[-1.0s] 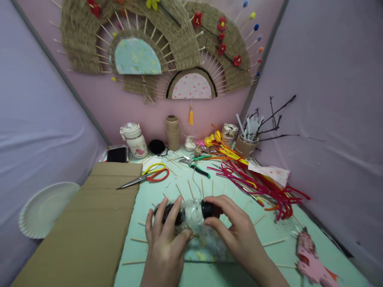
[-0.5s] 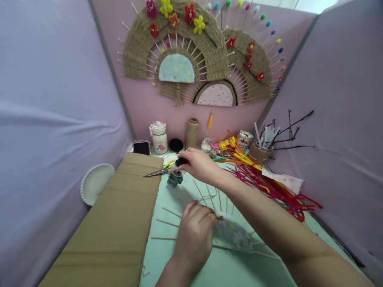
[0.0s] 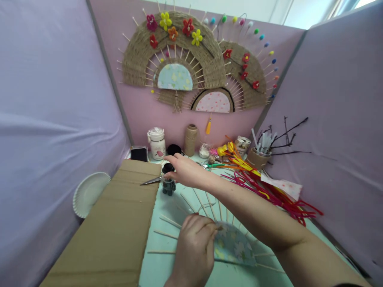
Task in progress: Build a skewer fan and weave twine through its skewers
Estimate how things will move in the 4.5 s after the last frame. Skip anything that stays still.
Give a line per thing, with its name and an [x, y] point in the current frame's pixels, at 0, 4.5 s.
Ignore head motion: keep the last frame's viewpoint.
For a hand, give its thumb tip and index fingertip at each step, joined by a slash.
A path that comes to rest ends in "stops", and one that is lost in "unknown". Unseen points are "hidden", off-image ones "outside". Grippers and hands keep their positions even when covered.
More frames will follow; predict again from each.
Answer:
black yarn ball: [174, 150] [185, 134]
jute twine tassel: [218, 228] [207, 224]
left hand: [211, 231]/[222, 233] [204, 219]/[210, 225]
right hand: [165, 176]/[164, 159] [181, 138]/[188, 127]

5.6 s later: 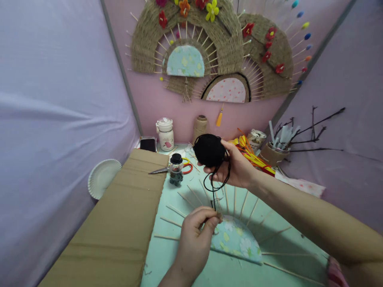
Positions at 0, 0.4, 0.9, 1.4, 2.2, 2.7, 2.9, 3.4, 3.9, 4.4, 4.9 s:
black yarn ball: [209, 150] [203, 151] [184, 142] stops
jute twine tassel: [218, 221] [219, 223] [214, 221] [208, 220] [211, 226] [211, 227] [213, 231] [218, 221] [223, 222] [218, 219] [213, 215]
right hand: [218, 141]/[203, 156] [202, 145]/[201, 150] [181, 140]/[186, 140] [187, 144]/[189, 140] [217, 205]/[209, 205] [224, 208]/[222, 212] [224, 210]/[223, 215] [224, 216]/[225, 220] [225, 210]/[227, 216] [219, 216]/[219, 222] [218, 213]/[221, 222]

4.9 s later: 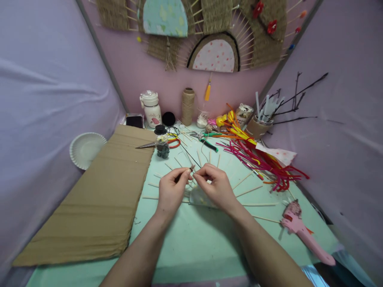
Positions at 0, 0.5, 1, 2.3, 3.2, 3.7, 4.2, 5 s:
jute twine tassel: [191, 175] [199, 182] [189, 185] [191, 185] [199, 185] [196, 192] [204, 187] [200, 203]
left hand: [188, 170]/[192, 172] [198, 185]/[202, 193] [193, 170]/[195, 173] [196, 172]/[194, 169] [196, 172]/[194, 173] [196, 174]/[198, 174] [197, 178]/[198, 177] [203, 186]/[203, 190]
right hand: [195, 173]/[197, 180] [200, 177]/[201, 182] [196, 172]/[194, 174] [197, 175]/[193, 173] [200, 178]/[201, 181] [204, 178]/[202, 180] [201, 179]/[202, 182] [203, 180]/[205, 184]

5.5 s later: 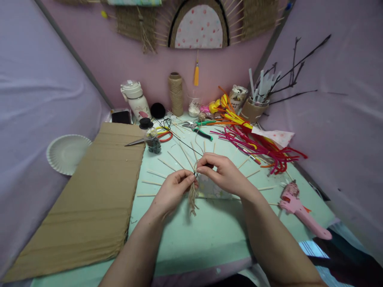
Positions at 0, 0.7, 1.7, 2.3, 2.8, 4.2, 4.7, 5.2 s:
jute twine tassel: [193, 195] [199, 205] [196, 190] [192, 188] [189, 191] [189, 191] [181, 188] [184, 187]
left hand: [197, 175]/[197, 182] [199, 184]/[202, 189] [194, 169]/[191, 177] [192, 168]/[193, 170] [189, 168]/[189, 168] [190, 167]/[189, 166] [178, 161]/[175, 165] [180, 165]/[181, 167]
right hand: [198, 169]/[199, 174] [189, 178]/[189, 181] [194, 170]/[195, 173] [197, 168]/[192, 168] [193, 171]/[194, 176] [194, 169]/[193, 173] [191, 182]/[185, 185] [189, 172]/[190, 165]

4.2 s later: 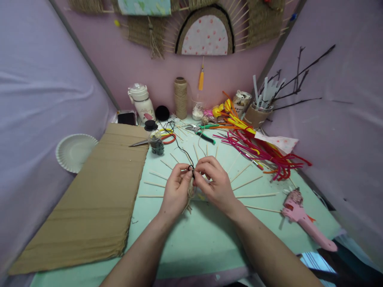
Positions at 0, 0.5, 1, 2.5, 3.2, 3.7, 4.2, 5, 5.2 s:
jute twine tassel: [190, 194] [183, 190] [186, 189] [186, 185] [195, 192] [186, 194] [188, 194] [188, 189] [187, 192]
left hand: [193, 170]/[191, 169] [181, 163]/[178, 167] [183, 167]/[183, 169] [183, 168]/[183, 174] [190, 173]/[192, 175] [188, 171]/[185, 171] [192, 176]/[193, 174] [191, 175]/[193, 175] [193, 177]/[194, 177]
right hand: [197, 172]/[195, 176] [193, 184]/[188, 187] [192, 175]/[193, 168] [194, 174]/[197, 179] [197, 170]/[200, 173] [195, 173]/[192, 178] [195, 171]/[195, 175] [202, 165]/[197, 169] [202, 172]/[189, 166]

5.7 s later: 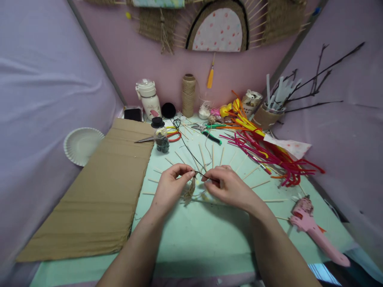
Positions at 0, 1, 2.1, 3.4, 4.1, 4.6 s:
jute twine tassel: [190, 190] [192, 192] [195, 180] [195, 181] [195, 180] [197, 179]
right hand: [207, 181]/[204, 183] [198, 174]/[197, 174] [202, 173]/[200, 173] [200, 173]/[197, 175] [201, 174]/[200, 178] [202, 171]/[201, 176]

